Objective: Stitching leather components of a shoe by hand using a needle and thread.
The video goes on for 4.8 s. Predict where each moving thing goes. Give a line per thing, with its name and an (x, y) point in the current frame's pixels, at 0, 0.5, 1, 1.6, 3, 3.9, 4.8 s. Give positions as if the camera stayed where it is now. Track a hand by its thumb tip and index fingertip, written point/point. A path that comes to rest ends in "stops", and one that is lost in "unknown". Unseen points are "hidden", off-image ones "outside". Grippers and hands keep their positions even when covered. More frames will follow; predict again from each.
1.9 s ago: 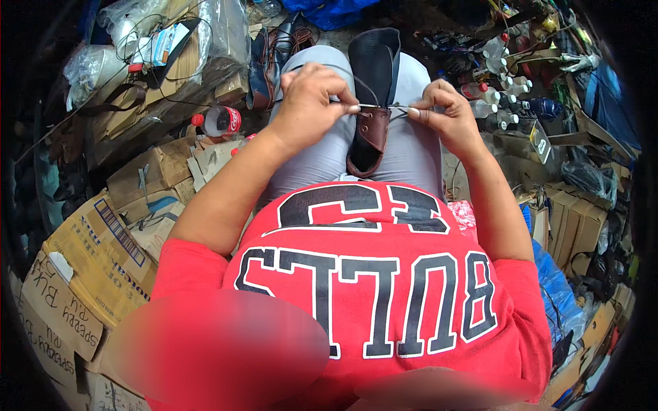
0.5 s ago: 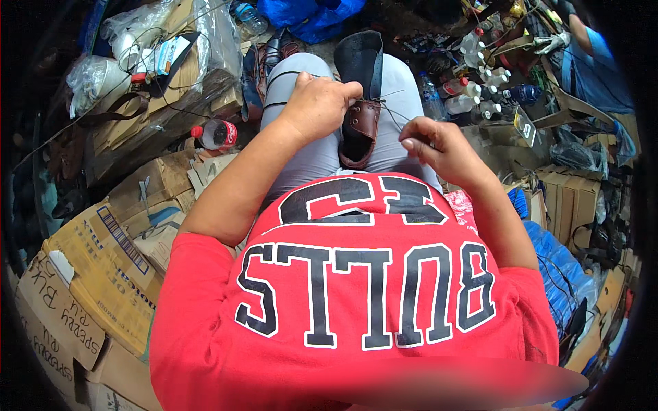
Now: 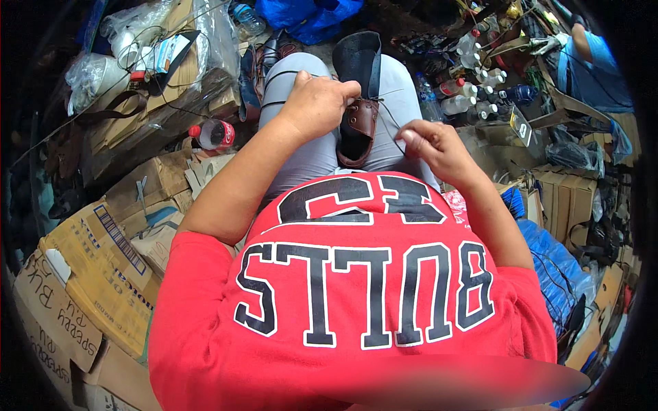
brown and black leather shoe upper: (358, 103) (362, 103) (363, 100) (357, 104) (397, 119) (410, 118) (411, 117)
dark stitching thread with needles: (391, 116) (400, 137) (401, 135) (391, 92) (412, 114) (421, 130) (418, 124)
left hand: (348, 98)/(349, 99) (350, 100)/(353, 100) (350, 101)/(353, 100) (261, 79)/(259, 79) (357, 109)/(352, 99) (346, 65)/(368, 43) (414, 116)/(410, 106)
right hand: (404, 137)/(403, 130) (421, 79)/(423, 74) (397, 97)/(394, 95) (482, 78)/(478, 82) (431, 129)/(433, 117) (517, 173)/(516, 161) (435, 128)/(433, 120)

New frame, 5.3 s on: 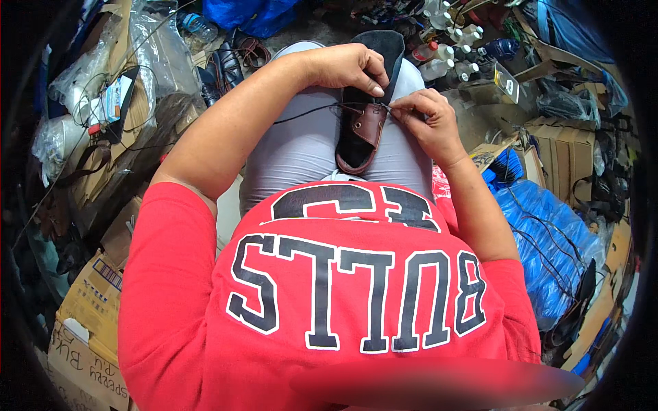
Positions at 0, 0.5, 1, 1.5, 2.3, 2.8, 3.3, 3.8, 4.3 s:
dark stitching thread with needles: (389, 107) (388, 112) (315, 105) (311, 105) (395, 102) (400, 107) (414, 114) (414, 114) (398, 112)
left hand: (378, 98)/(380, 93) (366, 100)/(382, 97) (373, 89)/(387, 83) (374, 87)/(389, 73) (254, 30)/(255, 61) (249, 57)/(246, 56) (373, 80)/(361, 49) (391, 77)/(400, 49) (394, 97)/(399, 77)
right hand: (398, 114)/(396, 107) (403, 118)/(391, 111) (397, 108)/(393, 108) (391, 105)/(388, 103) (473, 84)/(467, 99) (462, 131)/(469, 106) (394, 86)/(406, 80) (394, 86)/(404, 72) (408, 118)/(421, 119)

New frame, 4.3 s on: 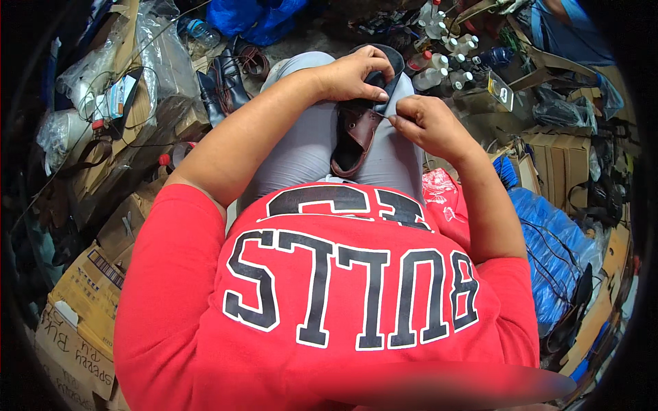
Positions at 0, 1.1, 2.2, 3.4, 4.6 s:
dark stitching thread with needles: (387, 117) (383, 114) (381, 111) (380, 110) (371, 107)
left hand: (383, 102)/(387, 83) (368, 96)/(381, 83) (361, 98)/(387, 77) (340, 103)/(351, 97) (338, 108)/(348, 99)
right hand: (395, 122)/(408, 123) (395, 114)/(391, 108) (386, 111)/(383, 103) (403, 114)/(381, 105) (388, 124)/(375, 105)

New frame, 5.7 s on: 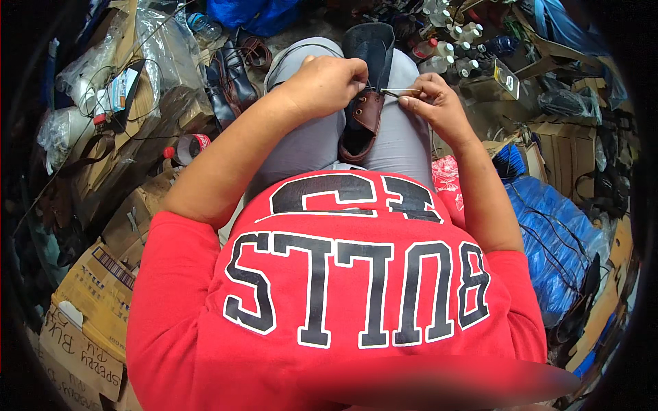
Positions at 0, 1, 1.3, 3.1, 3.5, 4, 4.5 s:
brown and black leather shoe upper: (366, 92) (362, 92) (342, 92) (361, 92) stops
left hand: (358, 84)/(355, 80) (347, 85)/(350, 84) (298, 91)/(299, 89) (89, 46)/(90, 32) (319, 86)/(319, 68) (323, 75)/(309, 69) (123, 33)/(116, 26)
right hand: (404, 101)/(406, 97) (402, 93)/(390, 89) (459, 98)/(458, 98) (564, 166)/(568, 163) (398, 104)/(399, 92) (419, 91)/(427, 102) (497, 113)/(491, 114)

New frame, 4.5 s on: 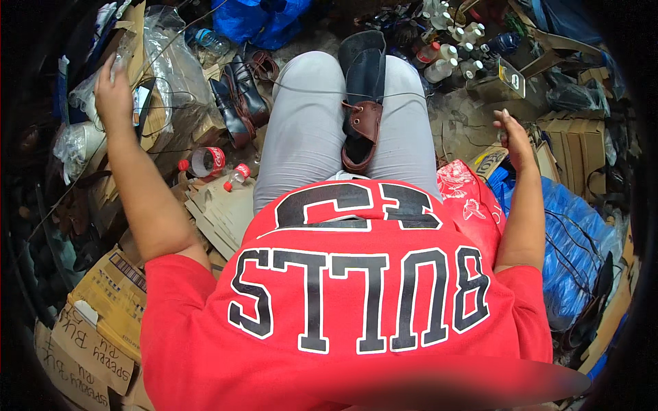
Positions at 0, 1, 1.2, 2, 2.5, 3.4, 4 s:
dark stitching thread with needles: (395, 96) (391, 99) (387, 98) (383, 103) (376, 95) (392, 100) (396, 100)
left hand: (131, 54)/(124, 48) (371, 93)/(376, 77) (371, 97)/(370, 87) (367, 97)/(380, 94) (367, 87)/(379, 79) (253, 35)/(254, 62) (330, 71)/(322, 57)
right hand: (502, 114)/(497, 115) (403, 96)/(397, 90) (403, 96)/(396, 91) (397, 115)/(386, 104) (387, 101)/(385, 99) (457, 70)/(455, 93) (403, 89)/(403, 41)

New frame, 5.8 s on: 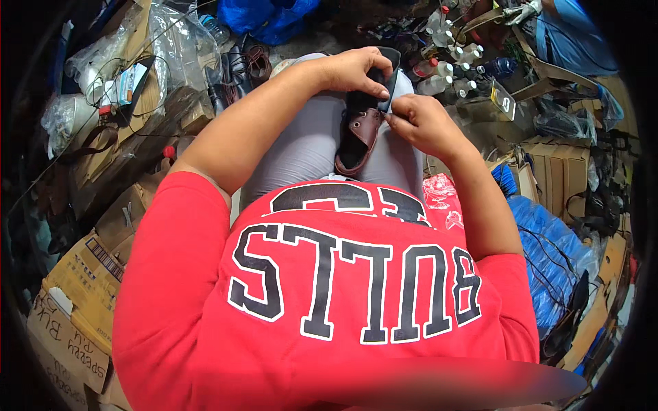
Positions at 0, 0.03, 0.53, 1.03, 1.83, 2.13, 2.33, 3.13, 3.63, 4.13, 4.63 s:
dark stitching thread with needles: (385, 114) (387, 115) (392, 114) (385, 110) (379, 105) stops
left hand: (385, 99)/(384, 79) (385, 99)/(383, 80) (377, 92)/(384, 84) (373, 92)/(385, 87) (347, 84)/(361, 57) (313, 63)/(314, 54) (328, 63)/(330, 54) (331, 90)/(343, 86) unknown
right hand: (389, 119)/(403, 120) (393, 120)/(407, 121) (405, 120)/(400, 112) (395, 118)/(391, 110) (391, 113)/(387, 103) (394, 118)/(384, 107) (395, 121)/(383, 109) (397, 127)/(382, 109) (406, 114)/(384, 103) (403, 115)/(382, 102) (387, 116)/(382, 98)

